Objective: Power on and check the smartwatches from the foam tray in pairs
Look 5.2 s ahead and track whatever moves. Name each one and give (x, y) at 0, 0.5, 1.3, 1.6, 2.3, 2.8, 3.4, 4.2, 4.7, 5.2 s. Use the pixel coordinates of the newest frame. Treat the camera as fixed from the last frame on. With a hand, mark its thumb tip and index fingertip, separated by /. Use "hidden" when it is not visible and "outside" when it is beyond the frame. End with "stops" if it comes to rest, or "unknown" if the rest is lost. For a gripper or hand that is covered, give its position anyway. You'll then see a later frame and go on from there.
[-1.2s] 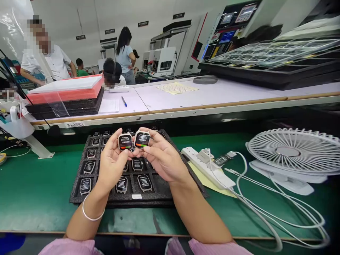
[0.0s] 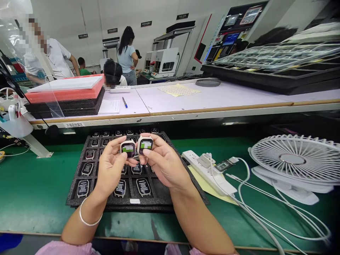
silver smartwatch: (128, 149) (128, 149) (116, 125) (106, 99) (116, 97) (124, 151) (126, 152) stops
silver smartwatch: (146, 146) (146, 146) (136, 122) (129, 92) (147, 92) (142, 149) stops
left hand: (128, 151)/(126, 139) (127, 154)/(127, 138) (120, 137)/(114, 109) (115, 113)/(103, 77) (133, 110)/(114, 76) (133, 157)/(123, 137) (131, 155)/(126, 141) (129, 157)/(126, 141) (131, 161)/(125, 140) (133, 158)/(126, 141)
right hand: (142, 148)/(141, 136) (142, 152)/(142, 137) (140, 115)/(133, 109) (130, 107)/(126, 78) (146, 110)/(141, 74) (143, 158)/(136, 138) (143, 154)/(138, 141) (142, 158)/(138, 142) stops

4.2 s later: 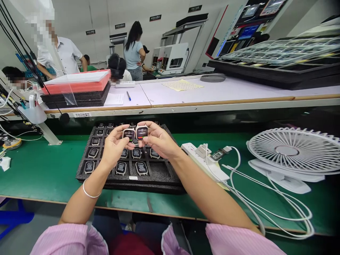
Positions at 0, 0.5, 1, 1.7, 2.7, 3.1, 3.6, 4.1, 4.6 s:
left hand: (130, 138)/(128, 126) (132, 143)/(128, 126) (134, 140)/(129, 127) (132, 140)/(130, 129) (135, 137)/(129, 131) (134, 139)/(129, 130) (136, 141)/(129, 127) (136, 138)/(129, 131) (136, 143)/(130, 128)

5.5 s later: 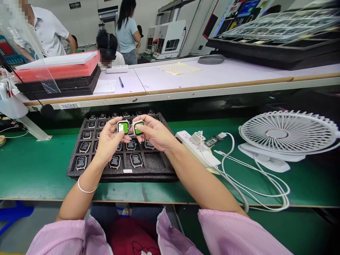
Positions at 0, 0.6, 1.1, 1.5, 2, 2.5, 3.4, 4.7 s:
silver smartwatch: (123, 127) (122, 126) (122, 128) (125, 127) (124, 129) (123, 132) (156, 160) (59, 211)
silver smartwatch: (139, 127) (136, 125) (137, 125) (140, 126) (140, 127) (140, 125) (177, 157) (78, 205)
black foam tray of watches: (129, 147) (129, 147) (129, 147) (129, 147) (129, 147) (129, 147) (129, 147) (39, 195)
left hand: (129, 130)/(121, 119) (127, 130)/(120, 117) (125, 127)/(121, 119) (127, 134)/(123, 117) (122, 128)/(122, 120) (134, 137)/(124, 123) (136, 164)/(132, 150) outside
right hand: (135, 126)/(134, 121) (135, 132)/(132, 117) (135, 128)/(133, 118) (135, 128)/(136, 120) (137, 124)/(136, 121) (145, 116)/(136, 116) (175, 164)/(169, 149) (71, 180)/(80, 156)

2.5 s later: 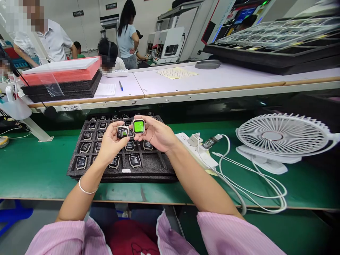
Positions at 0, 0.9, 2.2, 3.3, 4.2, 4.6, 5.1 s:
silver smartwatch: (122, 132) (155, 160) (59, 210) (20, 202) stops
silver smartwatch: (139, 126) (175, 158) (78, 204) (35, 202) stops
black foam tray of watches: (127, 147) (127, 147) (41, 193) (26, 174) stops
black foam tray of watches: hidden hidden (114, 161) (114, 161) (131, 152) (130, 175) (125, 173)
silver smartwatch: hidden hidden hidden hidden (97, 124) (92, 140) (94, 136)
silver smartwatch: hidden hidden hidden hidden (107, 124) (105, 139) (106, 136)
left hand: (132, 138)/(123, 124) (135, 164)/(131, 151) outside (82, 137)/(72, 123) (72, 139)/(86, 139) (77, 161)/(79, 155) (89, 135)/(87, 133)
right hand: (143, 118)/(135, 118) (173, 164)/(166, 150) (72, 178)/(80, 156) (38, 228)/(30, 225) (167, 124)/(159, 124) (175, 142)/(162, 143) (191, 160)/(179, 163)

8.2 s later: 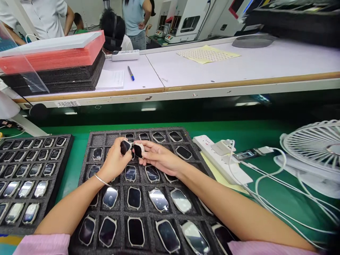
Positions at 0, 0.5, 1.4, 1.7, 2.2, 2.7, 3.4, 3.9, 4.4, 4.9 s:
right hand: (141, 154)/(135, 144) (141, 154)/(133, 143) (141, 155)/(133, 143) (141, 155)/(133, 144) (141, 155)/(133, 143) (141, 153)/(133, 141) (142, 154)/(133, 142) (141, 147)/(134, 139) (143, 151)/(139, 140) (143, 153)/(139, 143)

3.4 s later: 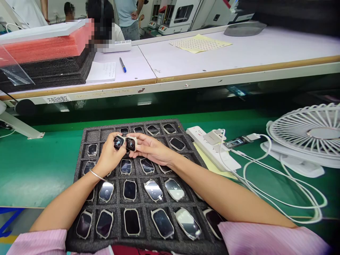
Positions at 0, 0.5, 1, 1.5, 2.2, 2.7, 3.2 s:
silver smartwatch: (118, 142) (118, 140) (124, 140) (125, 143) stops
silver smartwatch: (131, 144) (133, 140) (137, 140) (137, 142) (137, 142) (140, 141) (140, 142)
right hand: (135, 147)/(127, 136) (135, 141)/(128, 134) (137, 144)/(133, 133) (137, 147)/(133, 136) (137, 148)/(133, 136) (136, 146)/(136, 135) (136, 143)/(136, 136)

